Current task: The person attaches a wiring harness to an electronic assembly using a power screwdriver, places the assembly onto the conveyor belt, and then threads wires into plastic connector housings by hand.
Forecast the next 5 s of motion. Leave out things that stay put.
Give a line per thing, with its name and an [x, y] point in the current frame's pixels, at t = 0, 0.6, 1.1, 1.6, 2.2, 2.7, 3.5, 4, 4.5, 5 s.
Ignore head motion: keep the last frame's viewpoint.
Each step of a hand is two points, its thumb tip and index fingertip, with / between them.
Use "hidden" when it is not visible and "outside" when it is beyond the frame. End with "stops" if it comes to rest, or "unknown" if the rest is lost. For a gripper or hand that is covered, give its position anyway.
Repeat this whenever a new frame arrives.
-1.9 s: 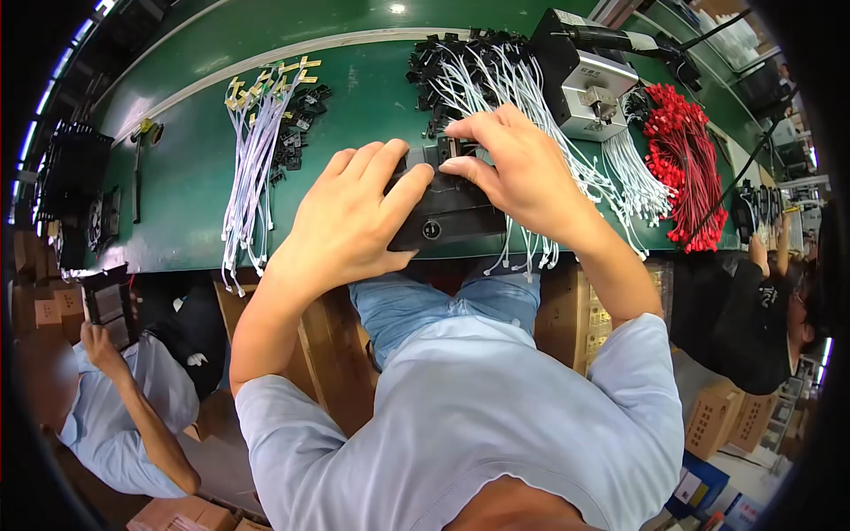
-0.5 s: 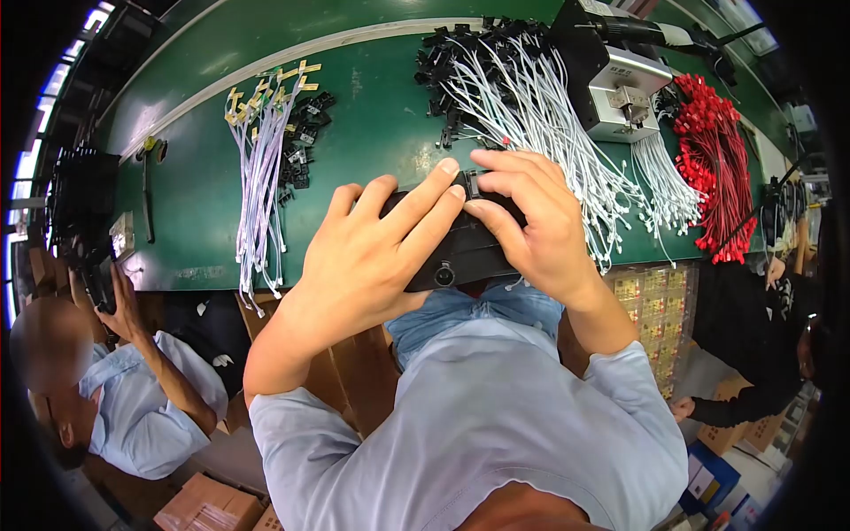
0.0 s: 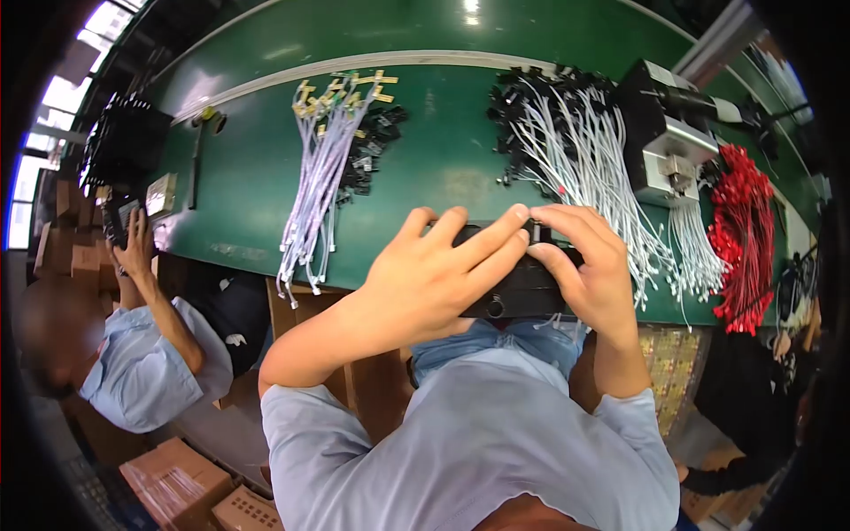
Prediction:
black electronic assembly: [511, 276] [477, 268] [478, 272] [482, 274] [483, 272] [482, 273] [505, 278] [519, 279] [534, 269] [540, 264]
green circuit board with ribbon cable: hidden [373, 87] [338, 63] [130, 92] [111, 134] [87, 170] [529, 241] [526, 245] [529, 236] [528, 228]
black power screwdriver: [704, 106] [704, 106] [704, 106] [704, 106] [704, 106] [704, 106] [704, 106] [704, 106] [738, 98] [745, 168]
left hand: [456, 309]/[513, 238] [372, 91]/[383, 86] [335, 69]/[336, 57] [119, 125]/[116, 106] [112, 164]/[101, 153] [95, 197]/[84, 191] [501, 262]/[520, 253] [492, 261]/[515, 247] [500, 254]/[522, 241] [499, 247]/[518, 232]
right hand: [541, 251]/[539, 218] [538, 245]/[542, 209] [536, 245]/[540, 210] [538, 243]/[536, 209] [536, 243]/[538, 211] [535, 243]/[534, 208] [542, 239]/[537, 206] [654, 159]/[674, 132] [797, 123]/[770, 95] [784, 186]/[746, 138]

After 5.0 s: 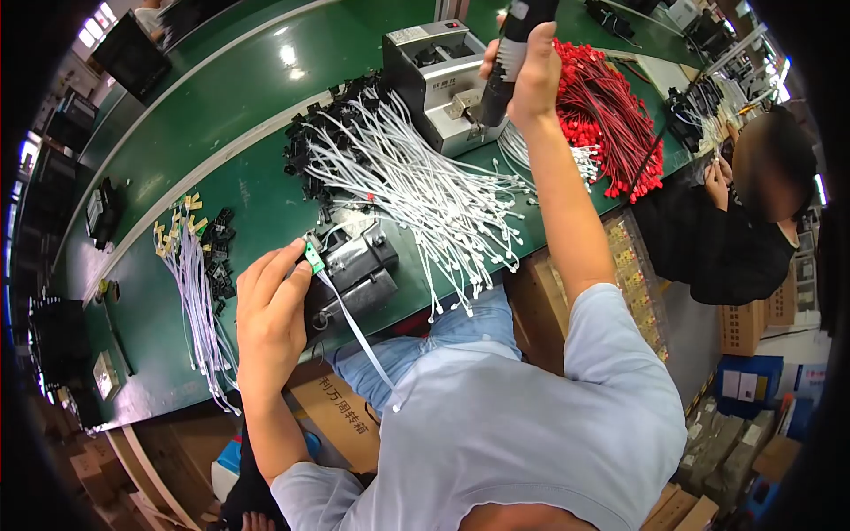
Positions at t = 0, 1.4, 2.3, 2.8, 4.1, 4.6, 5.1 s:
black electronic assembly: [343, 279] [356, 271] [351, 268] [348, 276] [251, 245] [248, 12] [290, 42]
green circuit board with ribbon cable: [313, 258] [306, 256] [303, 261] [305, 266] [81, 297] hidden hidden
black power screwdriver: [514, 50] [228, 232] [469, 28] stops
left hand: [302, 286]/[303, 267] [292, 292]/[297, 271] [300, 286]/[280, 245] [295, 291]/[236, 224] unknown
right hand: [555, 29]/[499, 24] [118, 195]/[146, 187] outside/[491, 4] [393, 203]/[379, 194] [340, 308]/[204, 128] [246, 21]/outside [284, 61]/[268, 32]

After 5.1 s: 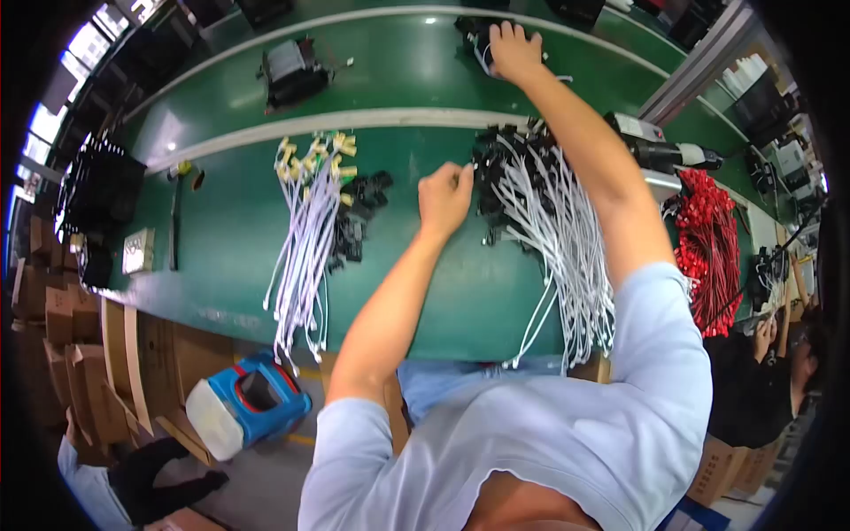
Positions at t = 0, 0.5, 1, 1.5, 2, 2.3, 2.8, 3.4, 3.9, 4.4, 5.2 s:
black electronic assembly: [489, 42] [539, 54] stops
white wire with black end: hidden hidden hidden hidden [673, 225] [694, 215] [729, 211] [725, 228] [575, 333] [487, 332] [494, 323]
small black plastic connector housing: hidden hidden hidden hidden hidden hidden [361, 175] [425, 232] [533, 330] [512, 321] [481, 308]
left hand: [470, 168]/[461, 177] [479, 181]/[468, 187] [390, 189]/[391, 169] [373, 190]/[371, 182] [373, 182]/[378, 176] [375, 176]/[383, 165] [368, 164]/[365, 152] [420, 227]/[423, 214] [549, 328]/[535, 288] [424, 345]/[398, 319] [481, 321]/[484, 306]
right hand: [497, 65]/[496, 30] [526, 333]/[540, 318] [563, 336]/[569, 325] [692, 241]/[691, 243] [678, 228]/[677, 227] [701, 220]/[700, 222] [737, 216]/[731, 221] [742, 214]/[738, 215] [567, 358]/[568, 350] [551, 310]/[547, 316] [507, 334]/[511, 323]

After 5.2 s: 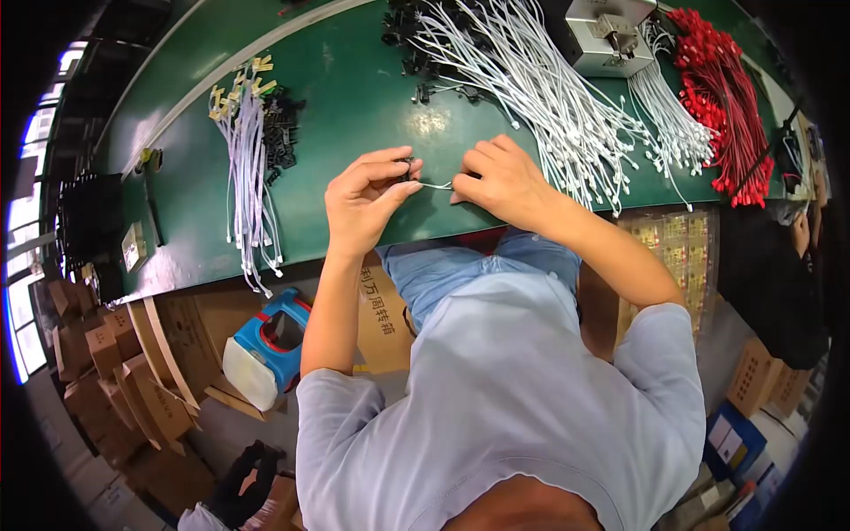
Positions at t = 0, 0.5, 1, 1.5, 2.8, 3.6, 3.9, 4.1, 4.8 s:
white wire with black end: [436, 186] [435, 179] [446, 179] hidden [488, 202] [655, 292] [728, 174] [676, 123] [640, 253]
small black plastic connector housing: [405, 169] [454, 177] [465, 177] [469, 175] [532, 206] [677, 183] [741, 159] [667, 106] [468, 144]
black electronic assembly: hidden hidden hidden hidden outside [330, 95] [432, 164] [454, 171] [446, 213]
left hand: [412, 185]/[407, 165] [458, 191]/[426, 123] [460, 191]/[461, 122] [455, 194]/[474, 151] outside [189, 222]/[186, 12] [393, 224]/[412, 114] [414, 234]/[439, 163] [432, 266]/[436, 167]
right hand: [463, 199]/[463, 184] [484, 193]/[477, 183] [490, 202]/[477, 180] [490, 206]/[463, 182] [517, 220]/[509, 186] [694, 208]/[663, 165] [771, 174]/[720, 90] [681, 132]/[656, 63] [483, 156]/[469, 118]

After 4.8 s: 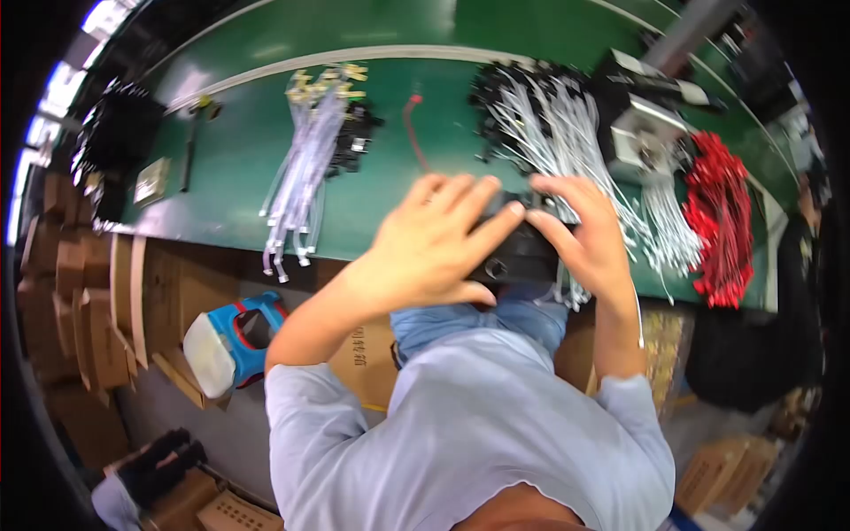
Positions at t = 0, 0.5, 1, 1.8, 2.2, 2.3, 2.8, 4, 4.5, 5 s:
black power screwdriver: [671, 89] [671, 89] [671, 89] [671, 89] [671, 89] [671, 89] [671, 89] [671, 89] [717, 133] [711, 150]
white wire with black end: [635, 303] [553, 205] [553, 204] [547, 195] [547, 198] [546, 196] [541, 206] [547, 191] stops
small black plastic connector housing: [534, 202] [528, 196] [529, 194] [536, 187] [538, 189] [539, 187] [542, 192] [547, 186] [547, 186] hidden
black electronic assembly: [505, 246] [474, 235] [475, 235] [490, 226] [502, 233] [506, 231] [513, 234] [530, 232] [535, 221] [522, 231]
green circuit board with ribbon cable: hidden [327, 74] [296, 37] [367, 113] [524, 198] [525, 197] [529, 208] [529, 201] [529, 196] [527, 193]
left hand: [478, 285]/[516, 208] [320, 72]/[324, 68] [286, 47]/[292, 39] [342, 155]/[355, 106] [503, 218]/[519, 207] [505, 216]/[519, 207] [502, 224]/[521, 210] [510, 214]/[522, 205] [510, 210]/[522, 200] [502, 207]/[517, 197]
right hand: [541, 213]/[541, 184] [532, 215]/[537, 182] [532, 212]/[536, 181] [541, 203]/[538, 174] [541, 204]/[537, 173] [542, 202]/[539, 173] [550, 222]/[544, 185] [686, 75]/[676, 79] [758, 142]/[721, 99] [800, 154]/[738, 85]

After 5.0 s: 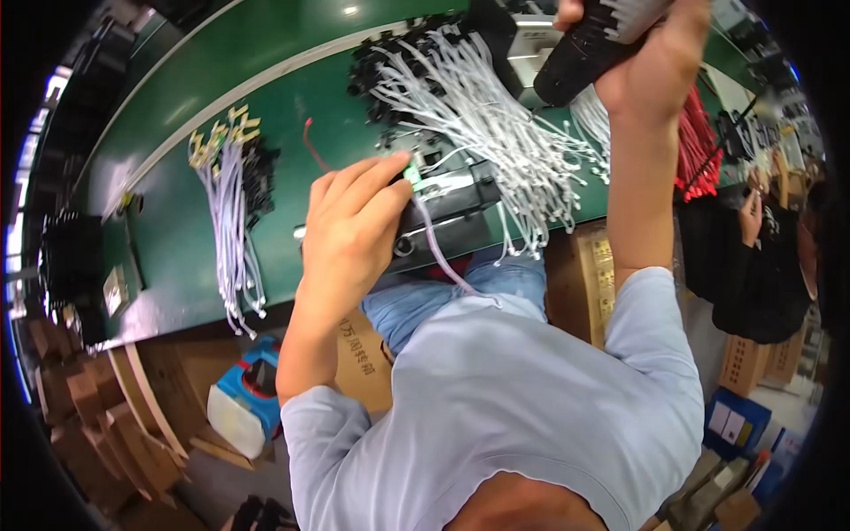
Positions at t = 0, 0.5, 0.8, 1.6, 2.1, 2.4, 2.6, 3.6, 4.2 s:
black power screwdriver: [604, 37] [348, 90] [350, 88] [359, 109] outside outside outside stops
white wire with black end: [445, 159] [445, 159] [445, 159] [445, 159] [445, 159] [445, 159] [445, 159] [458, 146] hidden
black electronic assembly: [422, 219] [411, 217] [410, 218] [413, 219] [419, 214] [417, 204] [416, 207] [410, 195] outside
green circuit board with ribbon cable: [413, 177] [410, 176] [411, 178] [411, 181] [411, 177] [404, 182] [402, 173] [377, 149] hidden
left hand: [393, 202]/[401, 187] [394, 202]/[402, 187] [394, 206]/[402, 189] [391, 215]/[402, 194] [400, 202]/[403, 193] [380, 200]/[382, 143] [379, 191]/[357, 111] [383, 256]/[375, 80] [342, 113]/[328, 132]

